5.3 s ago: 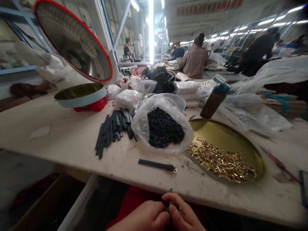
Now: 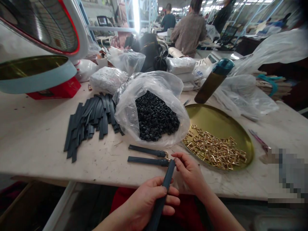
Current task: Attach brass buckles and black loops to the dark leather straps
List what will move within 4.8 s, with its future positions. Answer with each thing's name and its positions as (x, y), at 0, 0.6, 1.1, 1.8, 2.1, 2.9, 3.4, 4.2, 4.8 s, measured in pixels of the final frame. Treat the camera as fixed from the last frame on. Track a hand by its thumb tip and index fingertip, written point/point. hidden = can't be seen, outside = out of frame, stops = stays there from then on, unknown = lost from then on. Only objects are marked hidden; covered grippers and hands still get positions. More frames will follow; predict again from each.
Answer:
dark leather strap: (162, 194) (139, 172) (162, 207) (145, 180) (147, 202) (157, 191) (134, 197) (165, 191) (164, 176)
small black loop: hidden hidden hidden (165, 145) (163, 163) (166, 174) (166, 176) (169, 183) hidden
left hand: (171, 190)/(173, 185) (140, 160)/(139, 149) (155, 208)/(164, 196) (152, 165)/(155, 170) (155, 180)/(162, 181) (160, 192)/(165, 197) (155, 189)/(159, 189) (165, 194)/(166, 207) (164, 182)/(165, 174)
right hand: (175, 159)/(171, 157) (155, 178)/(154, 179) (171, 167)/(174, 175) (165, 143)/(166, 148) (165, 163)/(164, 158) (168, 179)/(167, 177) (168, 174)/(164, 170) (173, 180)/(164, 176) (176, 170)/(173, 163)

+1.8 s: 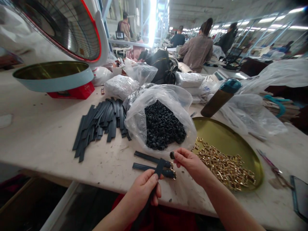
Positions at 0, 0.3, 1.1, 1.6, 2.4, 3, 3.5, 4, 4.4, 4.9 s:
dark leather strap: (152, 189) (153, 214) (164, 203) (140, 206) (172, 204) (171, 188) (173, 196) (171, 198) (163, 195) (174, 200)
small black loop: (172, 155) (171, 174) (173, 186) (173, 188) (176, 196) hidden hidden hidden hidden hidden
brass buckle: hidden hidden hidden hidden hidden hidden (195, 158) (190, 190) (178, 209) (179, 209)
left hand: (160, 175)/(162, 180) (163, 191)/(169, 192) (167, 204)/(171, 211) (162, 201)/(165, 201) (172, 207)/(172, 223) (171, 194)/(171, 186) (174, 201)/(172, 211) (180, 212)/(178, 211) (174, 201)/(173, 201) unknown
right hand: (173, 153)/(173, 159) (174, 174)/(171, 169) (176, 191)/(174, 190) (175, 186)/(171, 182) (181, 193)/(170, 188) (184, 183)/(180, 176) (198, 160)/(197, 160) (193, 189)/(189, 189) (178, 222)/(171, 195) (183, 195)/(173, 183)

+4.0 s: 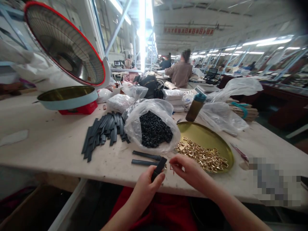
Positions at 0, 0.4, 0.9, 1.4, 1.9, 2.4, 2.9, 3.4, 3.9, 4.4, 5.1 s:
dark leather strap: (158, 169) (153, 171) (161, 173) (169, 176) (164, 185) (162, 188) (163, 191) (156, 168) (152, 166) (152, 173) (155, 184)
brass buckle: (171, 166) (162, 174) (163, 176) (164, 178) (160, 188) (157, 190) (158, 192) hidden hidden hidden (157, 184)
small black loop: hidden hidden hidden hidden hidden hidden hidden hidden (166, 142) (160, 171) (164, 174)
right hand: (173, 164)/(171, 165) (161, 179)/(158, 168) (166, 168)/(162, 167) (171, 174)/(168, 178) (164, 188)/(162, 187) (159, 199)/(158, 190) (160, 192)/(162, 196) (164, 142)/(163, 144) (167, 143)/(165, 144) (158, 168)/(157, 172) (159, 178)/(160, 182)

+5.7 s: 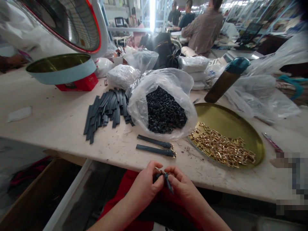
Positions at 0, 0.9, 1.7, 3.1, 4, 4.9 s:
dark leather strap: (165, 178) (168, 184) (167, 178) (169, 205) (166, 186) (167, 219)
brass buckle: (161, 171) hidden hidden (174, 199) hidden hidden
small black loop: (176, 173) (180, 179) (172, 174) hidden hidden hidden
left hand: (165, 176)/(164, 170) (166, 184)/(163, 189) (167, 179)/(163, 184) (169, 202)/(165, 199) (169, 193)/(169, 186) (165, 227)/outside
right hand: (168, 174)/(166, 172) (183, 181)/(181, 175) (174, 175)/(171, 170) (175, 205)/(173, 204) (170, 185)/(172, 186) (172, 221)/(172, 224)

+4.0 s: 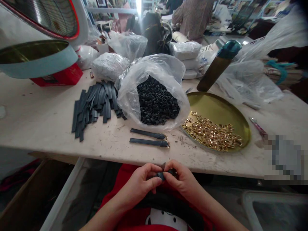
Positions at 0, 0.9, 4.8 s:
dark leather strap: (160, 175) (162, 199) (148, 139)
left hand: (163, 182)/(163, 175) (160, 212)/(161, 224) unknown
right hand: (164, 174)/(166, 175) (167, 206)/(166, 209) (153, 144)/(158, 134)

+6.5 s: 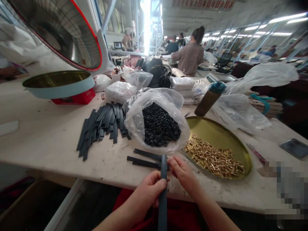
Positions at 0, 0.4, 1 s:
dark leather strap: (163, 191) (157, 170) (143, 189)
left hand: (168, 179)/(168, 182) (158, 167)/(160, 166) (151, 184)/(153, 167)
right hand: (169, 158)/(169, 166) (167, 140)/(166, 137) (168, 147)/(166, 145)

